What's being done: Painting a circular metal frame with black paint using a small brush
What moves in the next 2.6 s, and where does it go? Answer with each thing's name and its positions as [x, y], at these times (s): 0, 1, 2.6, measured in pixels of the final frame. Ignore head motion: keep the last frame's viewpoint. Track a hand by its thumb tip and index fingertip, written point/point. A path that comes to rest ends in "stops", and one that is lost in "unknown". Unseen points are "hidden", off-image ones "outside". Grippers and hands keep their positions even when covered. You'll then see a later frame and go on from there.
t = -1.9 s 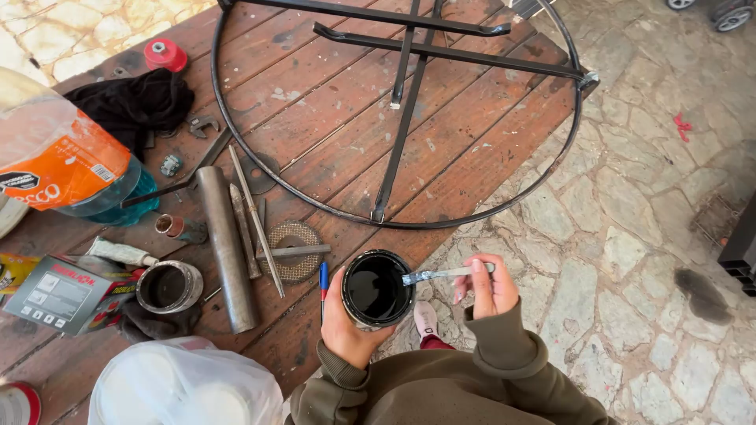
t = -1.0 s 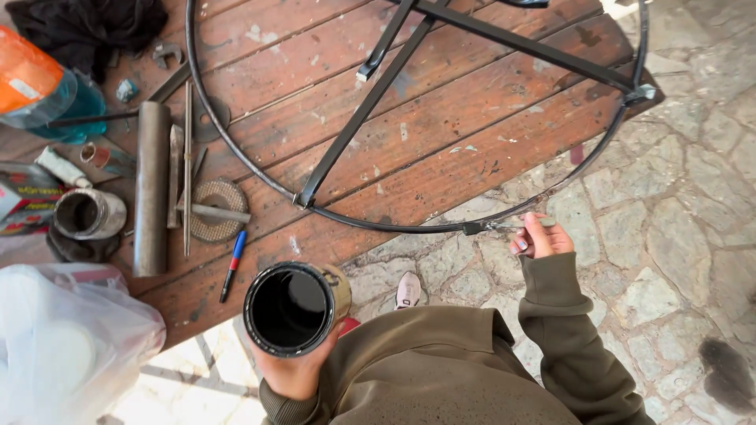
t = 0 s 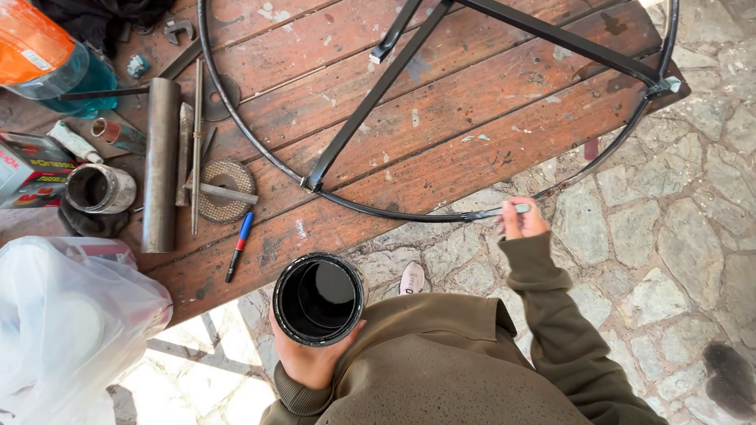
open can of black paint: [319, 299] [292, 298] [319, 286]
small paintbrush: [491, 213] [513, 214] [550, 209]
left hand: [358, 323]/[282, 286] [330, 326]/[247, 288] [359, 315]/[285, 275]
right hand: [505, 206]/[506, 204] [528, 208]/[531, 209] [555, 210]/[556, 209]

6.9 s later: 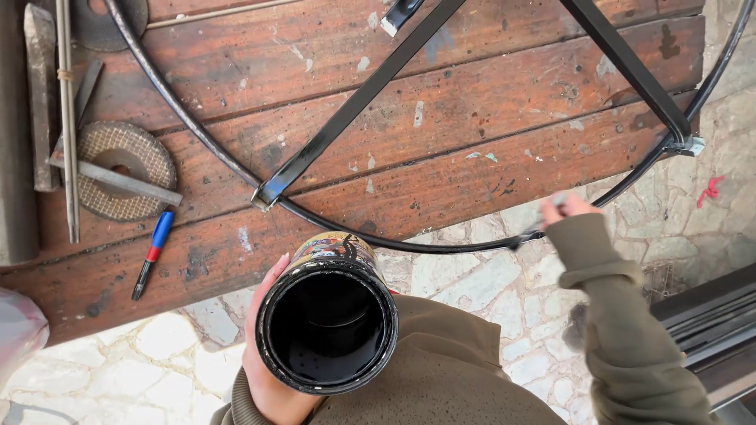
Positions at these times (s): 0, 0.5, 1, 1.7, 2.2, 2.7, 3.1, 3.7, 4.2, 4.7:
open can of black paint: hidden [332, 284] [354, 281] [434, 342] [522, 393] [526, 415] [503, 399] [477, 371] [506, 383] [587, 400]
small paintbrush: [537, 224] [554, 218] [548, 258] [612, 238] [613, 248] [618, 259] [595, 253] [582, 254] [637, 238] [749, 379]
right hand: [541, 203]/[540, 208] [554, 210]/[553, 214] [550, 256]/[547, 255] [624, 237]/[624, 237] [616, 248]/[618, 248] [623, 257]/[624, 257] [603, 257]/[606, 253] [588, 251]/[588, 251] [640, 244]/[635, 235] outside

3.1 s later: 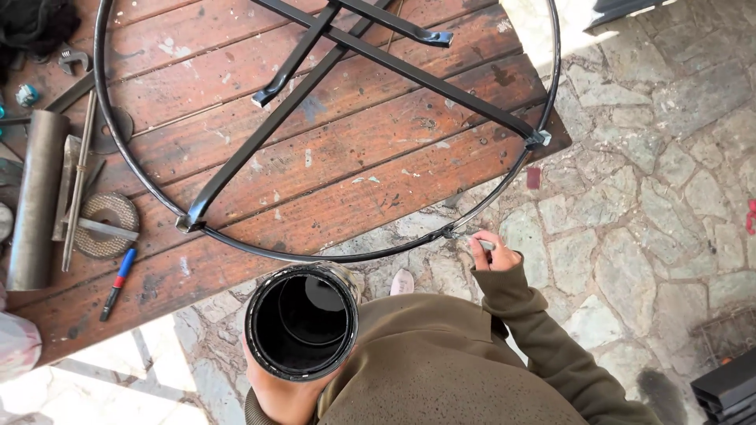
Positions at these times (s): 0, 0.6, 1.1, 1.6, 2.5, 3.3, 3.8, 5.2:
open can of black paint: [301, 321] [291, 307] [300, 305] [325, 286] [329, 290] [360, 272] [395, 251] [355, 309]
small paintbrush: [469, 238] [471, 246] [511, 221] [489, 266] [405, 261] [457, 260] [509, 234] [479, 220]
left hand: [350, 355]/[267, 297] [327, 339]/[245, 279] [334, 335]/[259, 275] [345, 311]/[286, 260] [352, 315]/[292, 261] [377, 297]/[317, 244] [408, 286]/[351, 223] [409, 329]/[327, 282]
right hand: [477, 240]/[479, 236] [474, 242]/[476, 243] [510, 224]/[513, 220] [524, 278]/[510, 267] [429, 251]/[417, 250] [481, 257]/[478, 254] [539, 233]/[531, 228] [492, 212]/[487, 214]

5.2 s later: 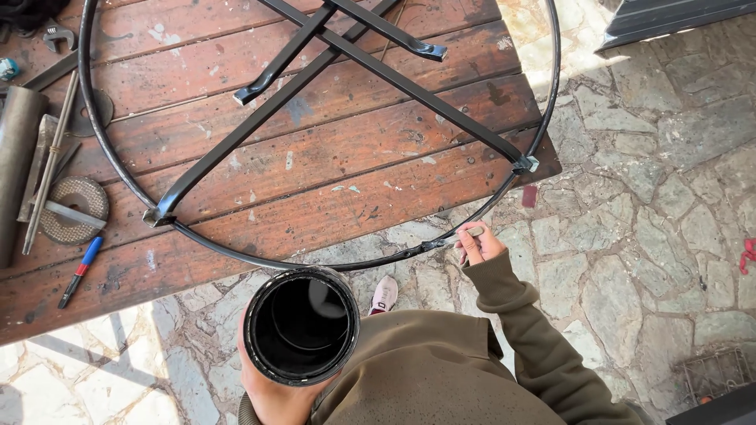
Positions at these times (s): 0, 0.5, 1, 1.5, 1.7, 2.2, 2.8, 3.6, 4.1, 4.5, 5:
open can of black paint: [301, 326] [297, 327] [306, 326] [305, 330] [304, 331] [301, 333] [302, 329] [313, 322] [317, 321] [317, 320] [308, 321]
small paintbrush: [454, 237] [478, 230] [469, 247] [465, 249] [467, 255] [472, 249] [521, 208] [494, 228] [490, 240] [541, 188] [502, 215]
left hand: [357, 350]/[274, 294] [345, 351]/[261, 297] [343, 348]/[263, 293] [344, 352]/[265, 295] [344, 349]/[265, 292] [347, 350]/[270, 291] [348, 346]/[274, 284] [350, 342]/[281, 279] [352, 342]/[284, 279] [353, 335]/[287, 271] [347, 333]/[282, 269]
right hand: [467, 231]/[463, 232] [490, 223]/[486, 224] [470, 252]/[471, 245] [464, 254]/[464, 248] [478, 259]/[474, 254] [473, 250]/[474, 246] [533, 211]/[531, 208] [499, 232]/[499, 226] [496, 241]/[493, 235] [543, 189]/[543, 185] [511, 217]/[505, 216]

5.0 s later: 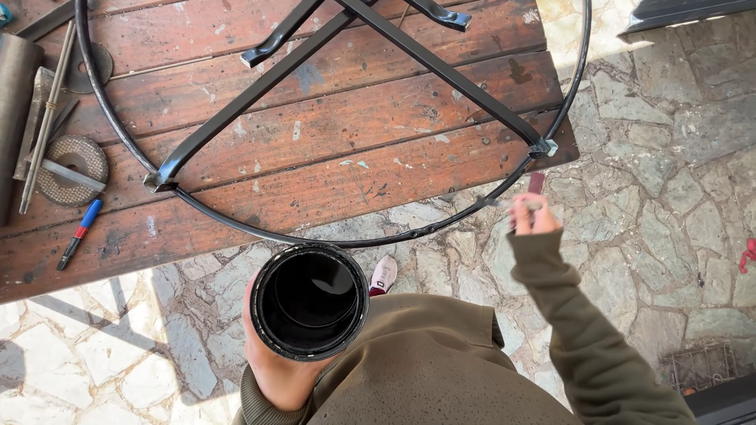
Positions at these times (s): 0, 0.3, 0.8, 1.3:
open can of black paint: [308, 301] [299, 307] [256, 286] [247, 209]
small paintbrush: [510, 203] [528, 188] [481, 185] [454, 186]
left hand: [347, 315]/[283, 246] [338, 317]/[274, 249] [285, 298]/[229, 242] [251, 232]/[214, 178]
right hand: [520, 205]/[514, 205] [525, 194]/[526, 190] [491, 168]/[488, 173] [457, 170]/[460, 182]

